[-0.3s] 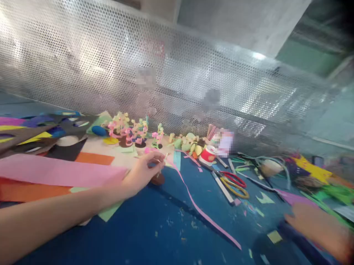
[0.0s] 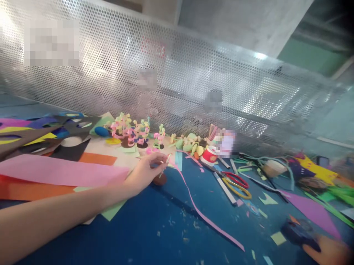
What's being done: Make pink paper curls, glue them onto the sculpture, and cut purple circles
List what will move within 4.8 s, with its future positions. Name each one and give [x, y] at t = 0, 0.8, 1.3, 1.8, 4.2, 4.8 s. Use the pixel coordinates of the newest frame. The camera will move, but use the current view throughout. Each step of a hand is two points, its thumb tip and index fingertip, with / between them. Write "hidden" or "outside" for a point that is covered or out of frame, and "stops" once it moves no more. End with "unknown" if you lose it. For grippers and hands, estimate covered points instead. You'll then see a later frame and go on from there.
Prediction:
blue hot glue gun: [262, 218] [200, 188] [196, 186] [194, 185] hidden [279, 223]
thin pink paper strip: [200, 212] [187, 202] [184, 202] [184, 201] [187, 204] [187, 204]
left hand: [167, 164]/[167, 162] [169, 169]/[169, 165] [170, 170]/[170, 166] [170, 171]/[170, 167] [168, 168]/[167, 166] [168, 168]/[167, 166]

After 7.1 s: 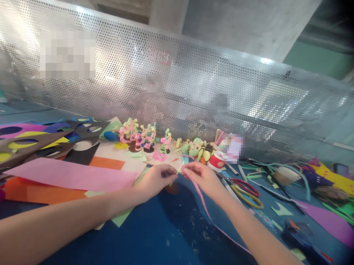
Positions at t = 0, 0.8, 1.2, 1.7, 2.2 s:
thin pink paper strip: [207, 213] [210, 205] [186, 164] [203, 201] [202, 200]
left hand: [177, 176]/[177, 177] [178, 178]/[179, 175] [179, 178]/[181, 169] [180, 176]/[184, 173] [180, 178]/[183, 176]

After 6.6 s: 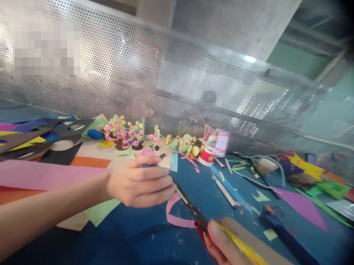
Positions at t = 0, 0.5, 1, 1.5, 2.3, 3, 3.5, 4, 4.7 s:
thin pink paper strip: [173, 219] [186, 217] [186, 218] [184, 217] [185, 221] [185, 221] [187, 217] [179, 221] [172, 199]
thin pale green stick: hidden hidden [171, 172] [166, 176] [166, 177] [166, 176] [164, 173] [171, 173] [185, 184]
red and yellow scissors: hidden [231, 200] [230, 183] [224, 183] stops
left hand: [165, 187]/[170, 194] [165, 168]/[177, 163] [172, 171]/[171, 174] [169, 175]/[166, 175] [169, 178]/[166, 178] [168, 177]/[167, 176] [164, 174]/[163, 173] [168, 181]/[170, 184] [172, 191]/[179, 190]

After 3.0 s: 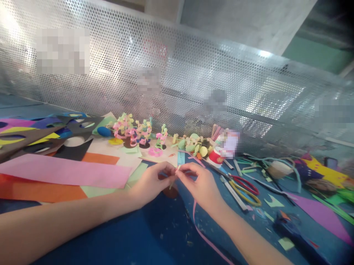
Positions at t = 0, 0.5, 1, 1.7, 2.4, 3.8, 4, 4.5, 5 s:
thin pink paper strip: [195, 222] [198, 218] [189, 222] [181, 199] [167, 189] [186, 171] [186, 173] [194, 184] [193, 195]
thin pale green stick: [175, 175] [172, 172] [180, 172] [195, 184] [190, 178] [182, 169] [183, 169] stops
left hand: [177, 176]/[175, 175] [173, 173]/[171, 172] [176, 180]/[178, 184] [182, 191]/[189, 190] [182, 185]/[183, 186] [179, 175]/[181, 165] [180, 177]/[183, 172] [179, 176]/[182, 164] [178, 174]/[178, 169]
right hand: [178, 172]/[177, 170] [189, 177]/[185, 177] [188, 185]/[182, 185] [184, 175]/[185, 177] [189, 170]/[182, 159] [190, 178]/[181, 177] [187, 180]/[181, 176] [187, 177]/[185, 178] [199, 187]/[186, 191]

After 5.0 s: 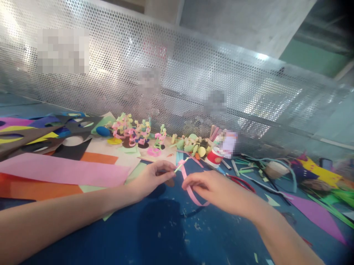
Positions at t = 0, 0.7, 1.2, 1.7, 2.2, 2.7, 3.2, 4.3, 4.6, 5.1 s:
blue hot glue gun: [291, 225] [291, 225] [291, 225] [291, 225] [291, 225] [291, 225] [291, 225] [291, 225] [297, 232] hidden
thin pink paper strip: [191, 194] [165, 204] [184, 173] [188, 159] [184, 165] [180, 164] [180, 162] [186, 170] stops
thin pale green stick: [180, 166] [185, 170] [188, 173] [180, 163] [177, 162] [178, 164] [176, 164] [176, 163] [176, 162] [179, 166]
left hand: [176, 174]/[177, 169] [182, 196]/[185, 197] [180, 184]/[177, 182] [177, 177]/[180, 173] [175, 174]/[178, 175] [176, 176]/[179, 174] [176, 175]/[179, 174] [175, 172]/[176, 171] [175, 173]/[176, 172] [177, 175]/[180, 174]
right hand: [196, 186]/[184, 190] [183, 189]/[180, 189] [185, 166]/[185, 168] [184, 164]/[187, 167] [184, 171]/[184, 175] [183, 170]/[182, 168] [182, 168]/[182, 171] unknown

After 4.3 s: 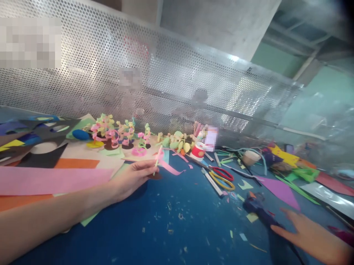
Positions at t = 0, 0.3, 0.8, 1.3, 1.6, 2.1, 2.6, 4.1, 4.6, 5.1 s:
blue hot glue gun: [260, 211] [256, 206] [198, 177] [188, 173] [189, 174] [189, 172] [186, 173] hidden [259, 212] [259, 212]
thin pink paper strip: [168, 166] [167, 166] [168, 166] [167, 166] [167, 164] [168, 164] [168, 165] [165, 162] [168, 162] [168, 158]
left hand: [157, 169]/[158, 168] [156, 170]/[158, 169] [158, 172]/[161, 170] [160, 176]/[164, 175] [162, 177]/[165, 177] [161, 176]/[165, 174] [161, 175]/[165, 174] [158, 168]/[160, 168] [161, 171]/[163, 173] [161, 174]/[165, 168]

